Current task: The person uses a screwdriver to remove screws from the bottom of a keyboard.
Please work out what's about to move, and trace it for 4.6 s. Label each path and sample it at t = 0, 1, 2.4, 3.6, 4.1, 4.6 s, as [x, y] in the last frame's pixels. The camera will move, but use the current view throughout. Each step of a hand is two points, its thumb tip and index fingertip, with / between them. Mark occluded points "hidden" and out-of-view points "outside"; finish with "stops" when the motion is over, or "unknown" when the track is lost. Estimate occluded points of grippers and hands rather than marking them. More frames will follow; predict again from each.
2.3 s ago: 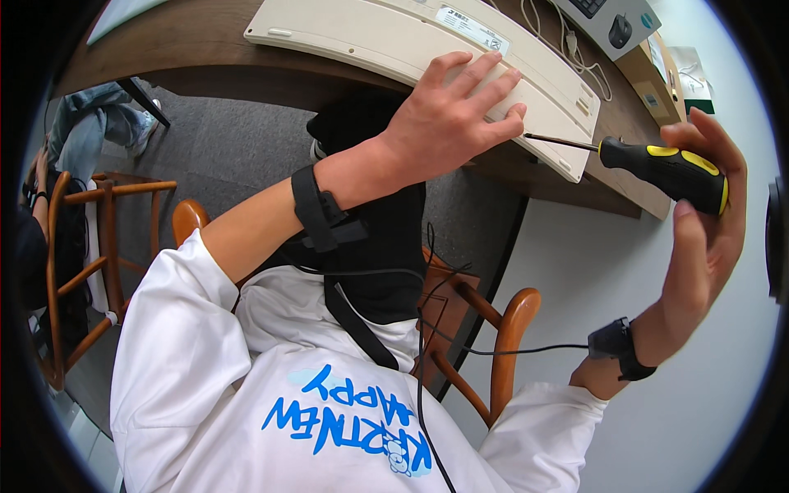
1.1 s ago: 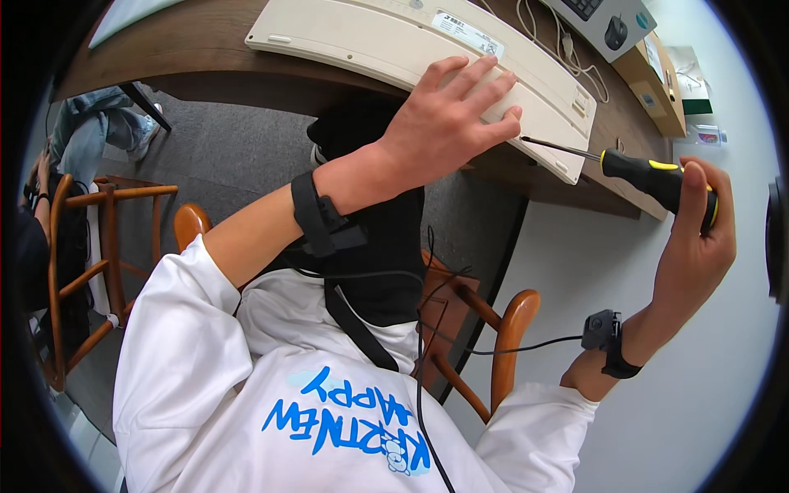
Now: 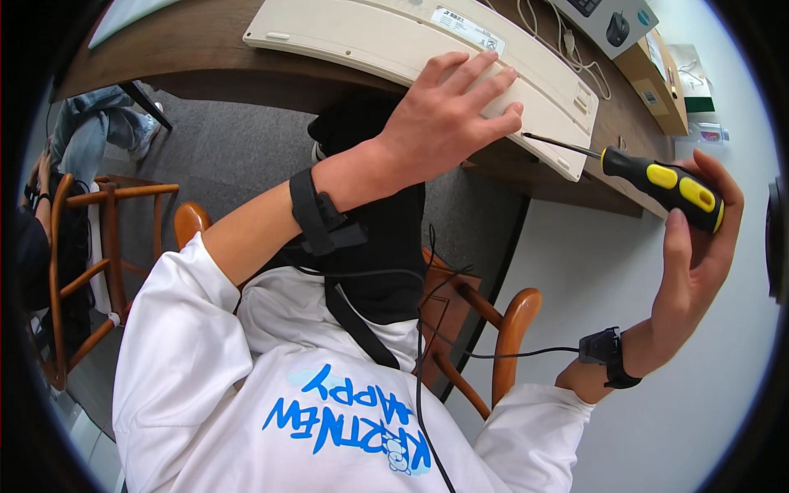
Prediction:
black and yellow screwdriver: [641, 174] [639, 182] [674, 232] [647, 201] [625, 139] [591, 99]
right hand: [685, 195]/[698, 151] [679, 221]/[699, 166] [700, 278]/[728, 245] [676, 247]/[706, 209] [670, 185]/[708, 132] [648, 132]/[685, 59]

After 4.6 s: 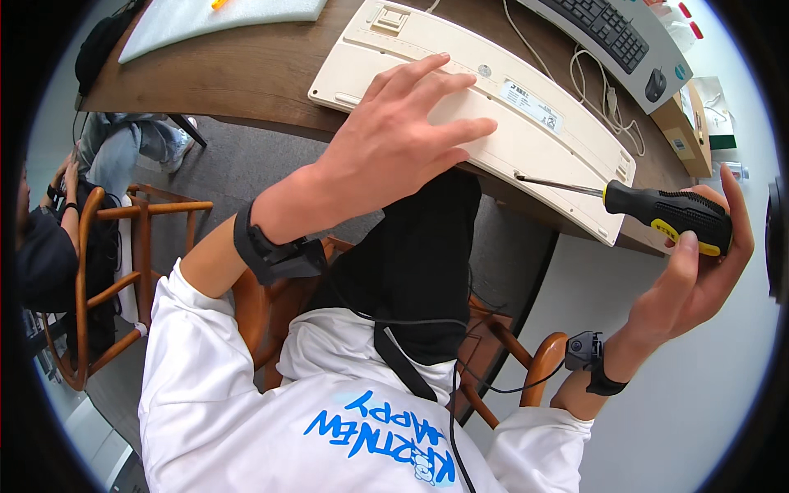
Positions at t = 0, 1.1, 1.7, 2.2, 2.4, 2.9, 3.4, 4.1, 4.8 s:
black and yellow screwdriver: [644, 205] [634, 188] [630, 186] [626, 192] [630, 213] [635, 216] [630, 202] [640, 205] [636, 197]
left hand: [458, 148]/[494, 122] [468, 150]/[493, 131] [468, 151]/[492, 131] [465, 149]/[492, 129] [466, 149]/[496, 128] [464, 144]/[495, 127] [462, 143]/[496, 126] [464, 144]/[496, 127] [507, 172]/[513, 152]
right hand: [683, 242]/[728, 172] [674, 145]/[671, 153] [674, 179]/[669, 168] [689, 155]/[676, 123] [677, 212]/[709, 122] [668, 198]/[684, 146] [672, 200]/[694, 151] [678, 198]/[701, 131] [678, 199]/[690, 127]

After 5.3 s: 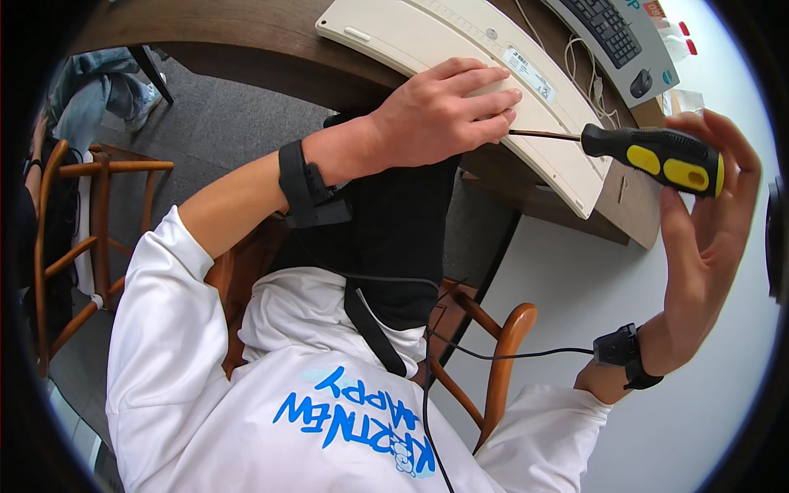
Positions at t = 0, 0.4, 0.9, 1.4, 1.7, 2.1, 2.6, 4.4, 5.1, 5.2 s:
black and yellow screwdriver: [627, 147] [622, 153] [626, 148] [625, 170] [625, 182] [627, 174] [627, 178] [639, 218] [628, 273] [627, 277]
right hand: [665, 173]/[684, 109] [671, 148]/[671, 132] [682, 133]/[676, 94] [677, 156]/[683, 136] [654, 202]/[687, 137] [677, 202]/[694, 141] [645, 208]/[693, 143] [680, 232]/[690, 225] [662, 289]/[671, 277] [659, 292]/[670, 281]

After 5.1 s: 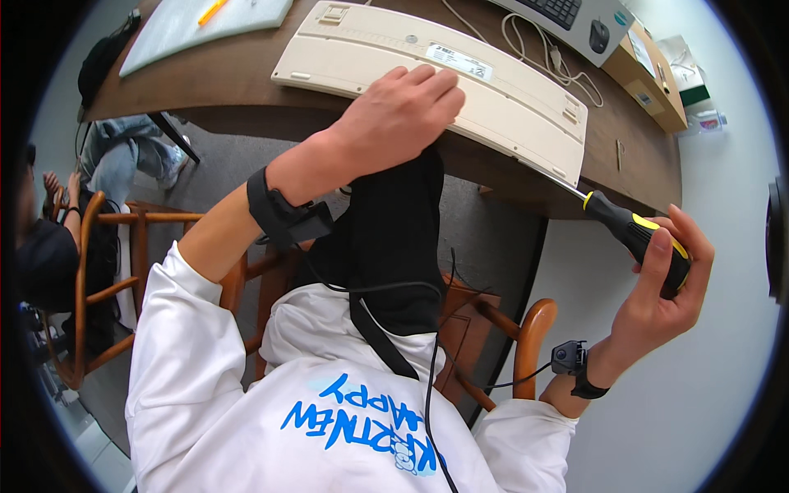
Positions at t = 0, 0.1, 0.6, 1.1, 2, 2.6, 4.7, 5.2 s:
black and yellow screwdriver: [615, 219] [616, 225] [631, 233] [629, 237] [626, 232] [606, 215] hidden hidden
left hand: [440, 113]/[438, 108] [442, 114]/[439, 109] [438, 114]/[434, 106] [444, 108]/[428, 107] [443, 106]/[436, 101] outside [390, 254]/[415, 220] [365, 200]/[388, 179]
right hand: [662, 225]/[672, 210] [661, 231]/[673, 215] [674, 242]/[693, 225] [675, 250]/[700, 225] [672, 245]/[698, 223] [651, 220]/[678, 193] [382, 266]/[333, 240] [352, 230]/[307, 207]

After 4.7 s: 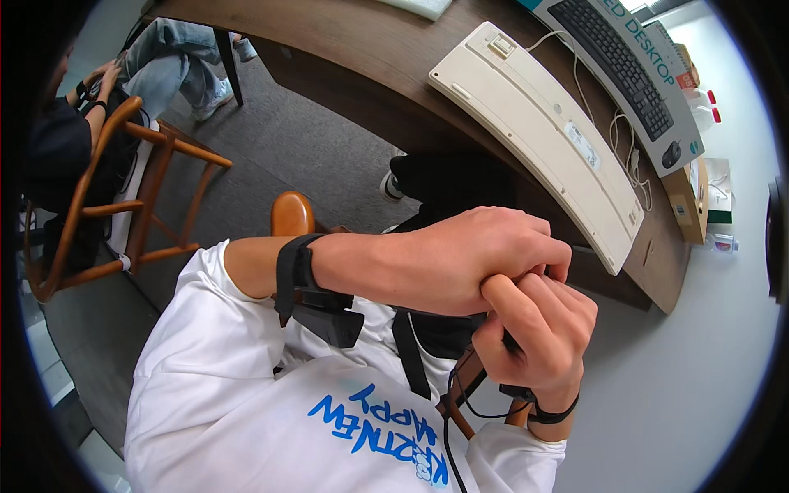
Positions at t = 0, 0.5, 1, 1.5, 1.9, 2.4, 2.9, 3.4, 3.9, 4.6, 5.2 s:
black and yellow screwdriver: hidden hidden [584, 148] [538, 55] [515, 29] outside [451, 37] [475, 26] [500, 21] [530, 22] [521, 23]
small metal screw: [435, 75] [435, 75] [435, 75] [435, 75] [435, 75] [435, 75] [435, 75] hidden hidden [457, 80] [450, 79]
left hand: [518, 303]/[544, 283] [521, 256]/[544, 246] [435, 64]/[449, 50] [447, 91]/[449, 60] [446, 90]/[446, 62] [451, 89]/[443, 66] [438, 88]/[446, 57] [432, 57]/outside [440, 81]/[433, 31] [447, 94]/[443, 52] [445, 85]/[441, 65]
right hand: [505, 311]/[493, 284] [504, 278]/[487, 250] [649, 127]/[646, 129] [573, 15]/[586, 30] outside outside [428, 29]/[464, 8] [397, 44]/[445, 15] outside [563, 1]/outside outside

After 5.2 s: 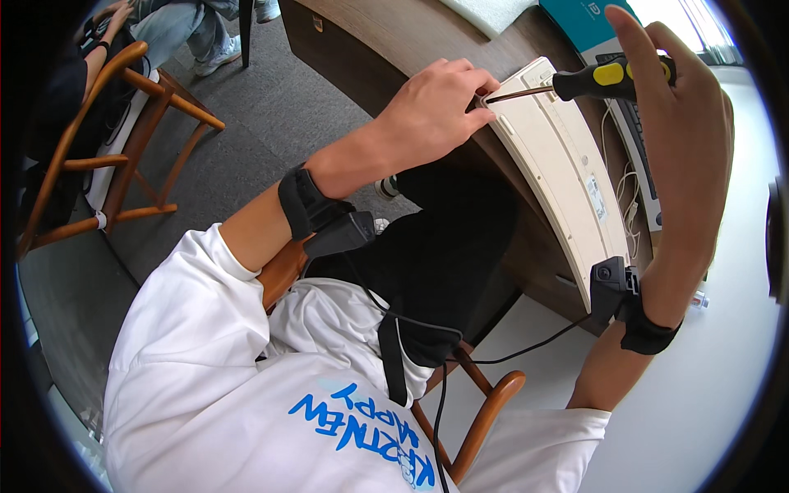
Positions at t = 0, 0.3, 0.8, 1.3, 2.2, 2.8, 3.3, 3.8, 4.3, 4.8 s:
black and yellow screwdriver: [589, 83] [578, 78] [586, 81] [586, 87] [593, 92] [588, 86] [595, 95] [594, 78] [591, 87] [586, 99]
left hand: [489, 111]/[489, 88] [494, 109]/[490, 90] [504, 115]/[498, 89] [504, 113]/[508, 89] [491, 106]/[502, 90] stops
right hand: [616, 54]/[633, 47] [611, 86]/[615, 52] [615, 91]/[618, 49] [616, 92]/[616, 44] [629, 74]/[626, 28] [644, 79]/[650, 41] [664, 92]/[645, 38] [633, 81]/[628, 31] [634, 79]/[625, 34] [600, 99]/[622, 47]

